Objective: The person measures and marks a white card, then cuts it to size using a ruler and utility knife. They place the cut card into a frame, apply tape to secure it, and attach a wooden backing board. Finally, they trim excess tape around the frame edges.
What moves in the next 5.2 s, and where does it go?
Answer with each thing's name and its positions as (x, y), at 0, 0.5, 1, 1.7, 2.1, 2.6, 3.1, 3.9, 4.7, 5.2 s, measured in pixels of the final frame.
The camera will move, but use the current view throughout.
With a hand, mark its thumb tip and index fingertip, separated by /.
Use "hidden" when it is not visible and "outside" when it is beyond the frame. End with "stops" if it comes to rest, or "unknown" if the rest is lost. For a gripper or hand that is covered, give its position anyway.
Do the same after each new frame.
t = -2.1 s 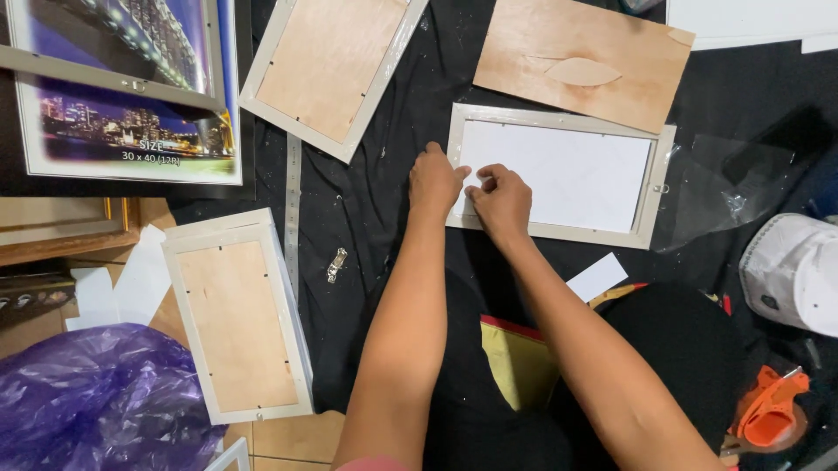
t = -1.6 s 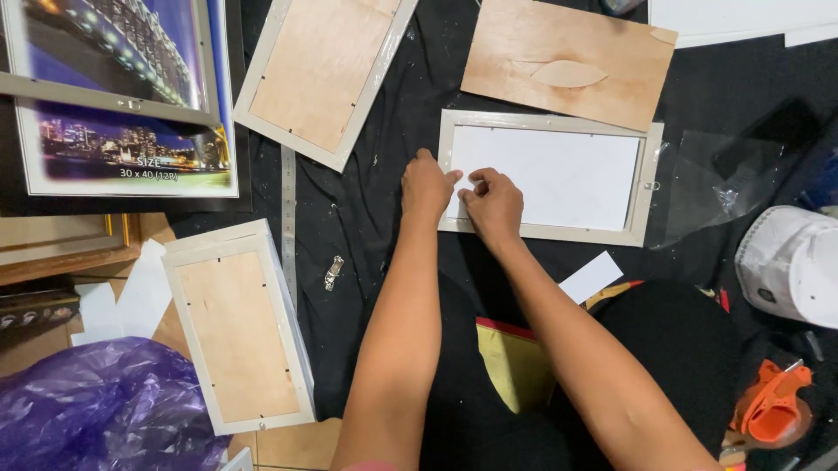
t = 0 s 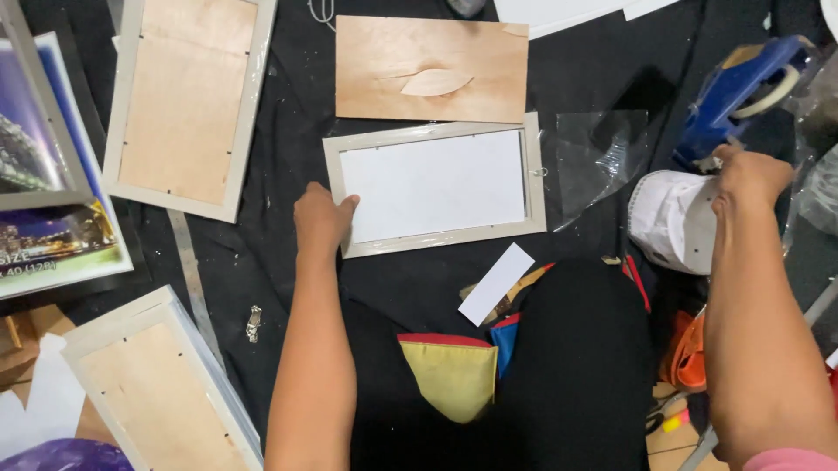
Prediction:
left hand: (351, 200)/(327, 200) (341, 195)/(319, 192) (339, 192)/(310, 184) (345, 191)/(317, 186) (346, 194)/(320, 188) (343, 199)/(318, 203) (342, 186)/(318, 210) (334, 175)/(312, 198) (337, 170)/(314, 187) (343, 168)/(318, 185)
right hand: (735, 147)/(740, 152) (570, 139)/(566, 137) (360, 176)/(357, 158) (361, 189)/(371, 181) (354, 188)/(376, 187) (676, 118)/(670, 133) (764, 140)/(755, 163) (758, 169)/(748, 142) (358, 155)/(376, 140) (358, 154)/(373, 147)

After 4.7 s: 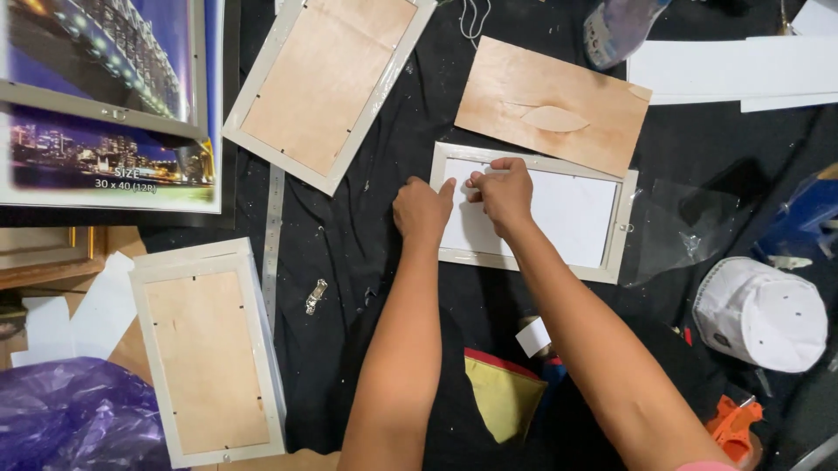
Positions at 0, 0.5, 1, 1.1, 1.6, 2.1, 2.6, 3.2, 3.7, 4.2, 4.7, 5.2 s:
small white card strip: (536, 336) (536, 336) (536, 336) (536, 336) (536, 336) (536, 336) (536, 336) (536, 336) (536, 336) (536, 336) (532, 330) (568, 303)
left hand: (448, 183)/(418, 193) (453, 183)/(420, 191) (461, 183)/(418, 200) (459, 186)/(416, 210) (451, 188)/(415, 210) (443, 188)/(407, 203) (430, 221)/(403, 191) (430, 221)/(404, 191) (433, 215)/(406, 192) (470, 198)/(442, 191) (532, 329)/(517, 299) (532, 303)/(538, 294)
right hand: (478, 176)/(494, 166) (471, 173)/(485, 171) (689, 208)/(687, 221) (824, 246)/(811, 255) outside/(833, 268) (786, 284)/(788, 293) (558, 242)/(564, 227) (451, 232)/(468, 224) (454, 231)/(474, 225) (574, 307)/(594, 290) (579, 317)/(580, 301) (613, 280)/(596, 261)

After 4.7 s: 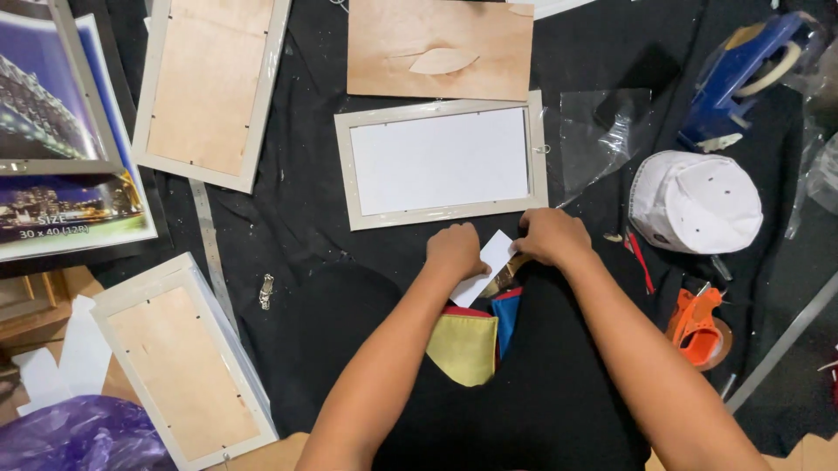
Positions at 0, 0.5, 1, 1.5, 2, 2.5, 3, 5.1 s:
small white card strip: (482, 268) (491, 232) (482, 167) (508, 163) hidden hidden hidden hidden
clear plastic sheet: (601, 137) (601, 137) (600, 136) (602, 150) (604, 156) (602, 156) (607, 154) (614, 154)
left hand: (482, 267)/(466, 243) (460, 241)/(468, 232) (493, 181)/(499, 149) (495, 177)/(494, 156) (502, 186)/(505, 157) (511, 190)/(510, 149) (510, 193)/(509, 153) (506, 196)/(503, 146)
right hand: (522, 244)/(524, 229) (543, 199)/(527, 185) (561, 188)/(569, 167) (539, 191)/(532, 164) (546, 195)/(550, 169) (546, 193)/(551, 172) (560, 183)/(563, 165) (719, 171)/(709, 171)

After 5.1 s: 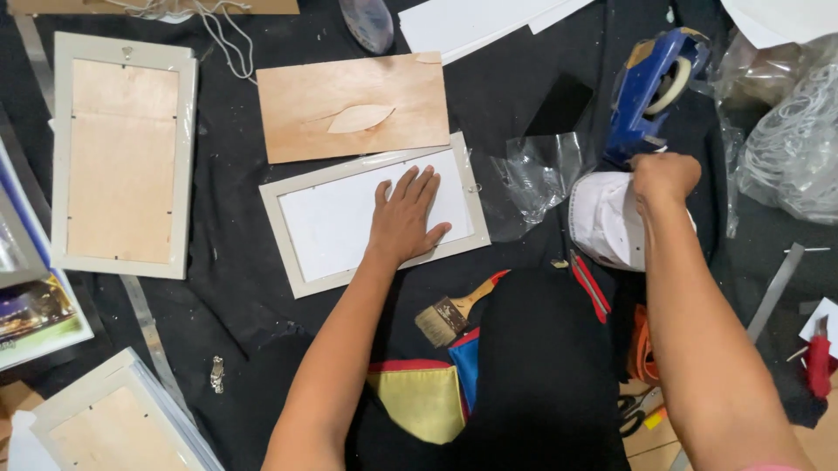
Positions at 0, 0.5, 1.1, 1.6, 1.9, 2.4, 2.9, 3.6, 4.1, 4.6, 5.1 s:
left hand: (444, 221)/(432, 173) (447, 219)/(426, 154) (444, 220)/(425, 151) (449, 219)/(434, 183) (449, 221)/(434, 162) (450, 218)/(433, 157) (447, 213)/(441, 174) (438, 201)/(442, 181) (446, 211)/(444, 180) (452, 209)/(438, 176) (448, 202)/(436, 172)
right hand: (651, 159)/(642, 160) (455, 200)/(463, 177) (444, 191)/(459, 177) (597, 120)/(604, 131) (685, 107)/(674, 120) (663, 132)/(660, 137) (674, 133)/(673, 140) (448, 226)/(466, 214) (471, 225)/(495, 202) (681, 104)/(673, 114) (657, 132)/(652, 139)

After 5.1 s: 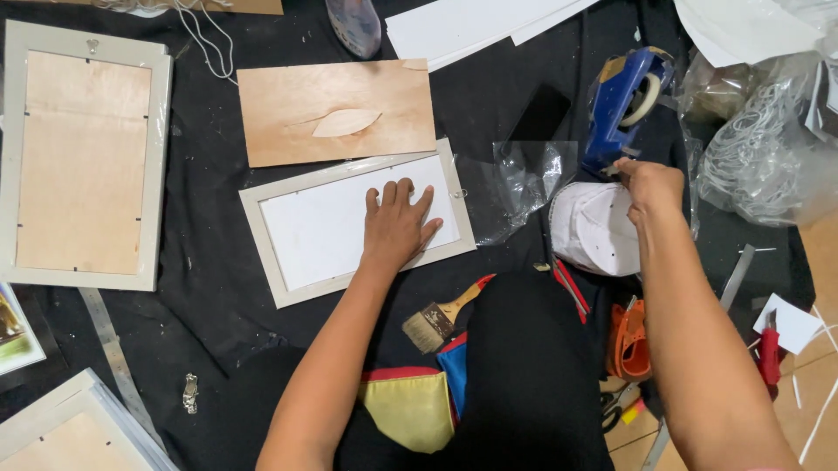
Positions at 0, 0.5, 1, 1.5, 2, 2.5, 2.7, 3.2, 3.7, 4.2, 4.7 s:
clear plastic sheet: (520, 184) (520, 184) (520, 184) (520, 184) (520, 184) (509, 199) (454, 223) (363, 237) (363, 221) (366, 221) (343, 225)
left hand: (436, 218)/(426, 188) (437, 217)/(425, 184) (436, 222)/(423, 195) (436, 220)/(423, 198) (440, 206)/(422, 155) (391, 260)/(339, 215) (438, 279)/(383, 198) (312, 228)/(314, 228) (312, 239)/(281, 193) (317, 231)/(322, 225) (260, 233)/(241, 226)
right hand: (624, 159)/(620, 165) (589, 153)/(586, 154) (407, 174)/(430, 157) (418, 176)/(447, 153) (574, 176)/(591, 170) (545, 183)/(547, 172) (466, 235)/(465, 230) (356, 275)/(346, 221) (412, 243)/(424, 206) (426, 221)/(426, 222) (430, 224)/(416, 209)

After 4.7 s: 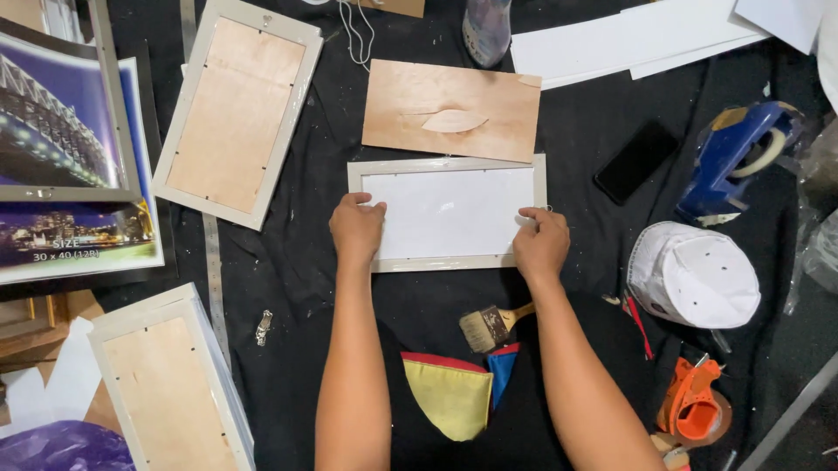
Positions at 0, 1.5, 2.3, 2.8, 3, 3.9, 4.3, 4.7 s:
plywood backing board: (452, 111) (463, 105) (484, 200) (483, 259) (512, 225) (524, 252) (532, 225) (504, 224)
left hand: (379, 205)/(363, 197) (410, 210)/(383, 179) (395, 208)/(383, 196) (396, 242)/(389, 230) (407, 234)/(398, 218) (414, 231)/(409, 195) (385, 228)/(350, 216) (372, 230)/(350, 217)
right hand: (530, 232)/(519, 216) (541, 133)/(545, 135) (588, 218)/(591, 205) (573, 234)/(585, 219) (589, 225)/(600, 215) (635, 246)/(642, 205) (628, 224)/(632, 201) (577, 220)/(594, 194)

